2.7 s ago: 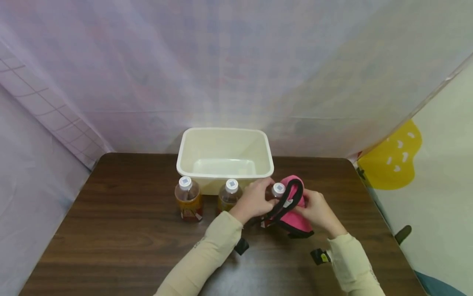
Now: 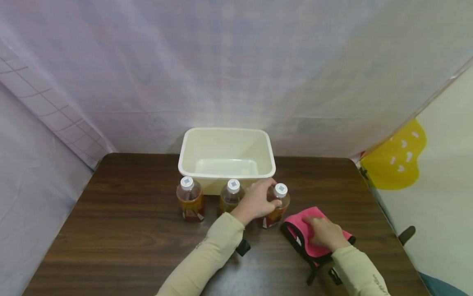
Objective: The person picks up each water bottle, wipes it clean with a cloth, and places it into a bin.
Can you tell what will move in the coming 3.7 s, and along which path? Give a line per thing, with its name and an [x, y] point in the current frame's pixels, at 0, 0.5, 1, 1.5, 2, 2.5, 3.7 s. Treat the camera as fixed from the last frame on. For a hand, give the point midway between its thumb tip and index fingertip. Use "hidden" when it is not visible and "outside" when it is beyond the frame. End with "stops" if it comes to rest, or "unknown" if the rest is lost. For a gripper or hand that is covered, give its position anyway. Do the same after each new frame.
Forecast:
white-capped amber drink bottle: [276, 206] [277, 206] [276, 206] [276, 206] [276, 206] [276, 206] [271, 198]
left hand: [285, 193] [285, 193] [284, 193] [284, 193] [285, 193] [285, 192] [280, 183]
right hand: [311, 227] [312, 225] [315, 210] [298, 179] [278, 173] stops

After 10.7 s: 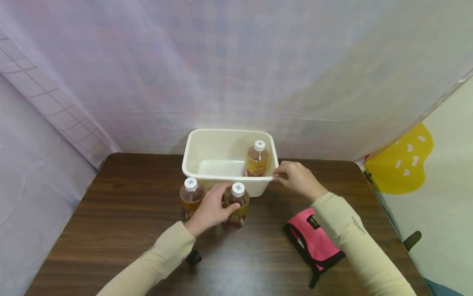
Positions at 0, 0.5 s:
right hand: [279, 177] [298, 183]

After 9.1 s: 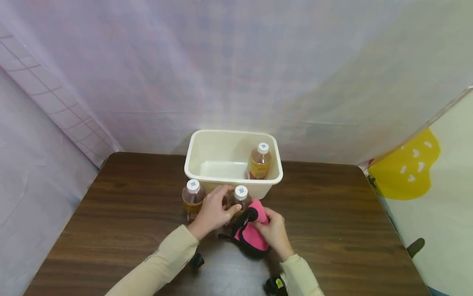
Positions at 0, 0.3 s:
pink cloth with black trim: [252, 228] [253, 213]
right hand: [259, 215] [258, 204]

